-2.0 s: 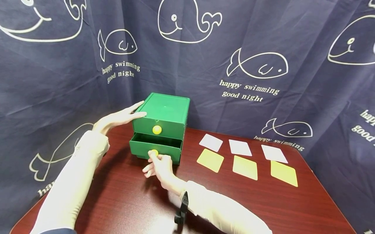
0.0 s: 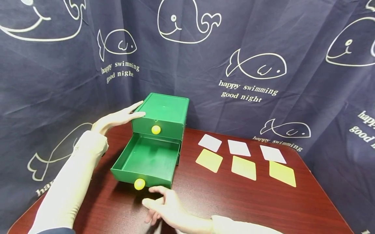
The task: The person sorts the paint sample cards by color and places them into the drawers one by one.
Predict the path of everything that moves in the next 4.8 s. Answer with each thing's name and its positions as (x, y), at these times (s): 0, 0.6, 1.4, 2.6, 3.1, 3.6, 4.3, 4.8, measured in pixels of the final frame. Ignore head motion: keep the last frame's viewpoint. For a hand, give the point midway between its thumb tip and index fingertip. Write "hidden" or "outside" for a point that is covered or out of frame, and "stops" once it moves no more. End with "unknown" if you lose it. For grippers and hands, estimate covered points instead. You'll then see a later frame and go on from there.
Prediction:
yellow paint sample card: (209, 161) (209, 161) (208, 160) (188, 157) (163, 155) (155, 167) stops
right hand: (148, 197) (210, 155) (213, 160) (194, 160) (170, 157) (161, 156) (226, 155) (252, 165)

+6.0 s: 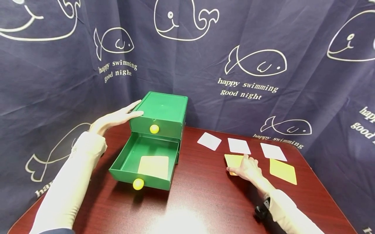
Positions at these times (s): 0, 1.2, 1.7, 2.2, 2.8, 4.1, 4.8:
yellow paint sample card: (236, 164) (197, 153) (179, 154) (160, 152) (151, 156) (153, 167) (153, 167)
right hand: (240, 164) (201, 155) (180, 157) (162, 156) (156, 157) (273, 157) (287, 169)

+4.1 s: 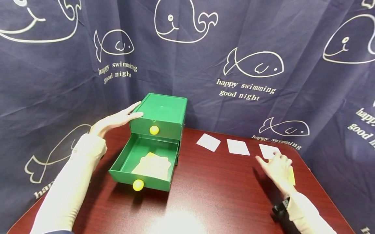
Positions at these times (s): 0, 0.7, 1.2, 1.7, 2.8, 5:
yellow paint sample card: (289, 175) (278, 168) (277, 168) (266, 162) (240, 154) (175, 154)
right hand: (271, 157) (285, 169) (284, 170) (270, 164) (246, 155) (180, 158)

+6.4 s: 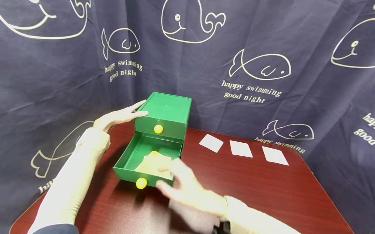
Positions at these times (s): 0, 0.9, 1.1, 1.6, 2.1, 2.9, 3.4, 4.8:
green middle drawer with yellow knob: (149, 161) (149, 161) (149, 161) (151, 159) (153, 157) (155, 151) (157, 149) (159, 142)
right hand: (159, 178) (138, 195) (136, 190) (143, 181) (145, 176) (148, 165) (151, 158) (154, 149)

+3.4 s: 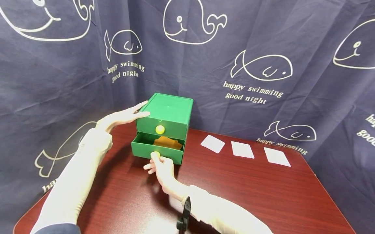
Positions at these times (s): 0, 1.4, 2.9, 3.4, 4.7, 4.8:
green bottom drawer with yellow knob: hidden (153, 154) (160, 156) (157, 162) (153, 172) (153, 172)
right hand: (152, 158) (156, 150) (156, 163) (152, 174) (142, 200) (141, 202)

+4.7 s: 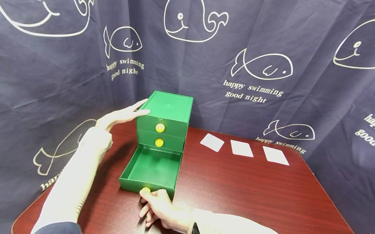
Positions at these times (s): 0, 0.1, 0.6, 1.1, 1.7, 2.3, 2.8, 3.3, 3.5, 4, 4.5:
pale pink paint sample card: (212, 142) (212, 142) (212, 142) (212, 142) (210, 142) (210, 142) (207, 144) (205, 149) (204, 152) (202, 159) (194, 163)
right hand: (142, 199) (141, 201) (173, 194) (214, 143) (214, 144) (214, 144) (211, 145) (209, 151) (208, 154) (206, 162) (198, 167)

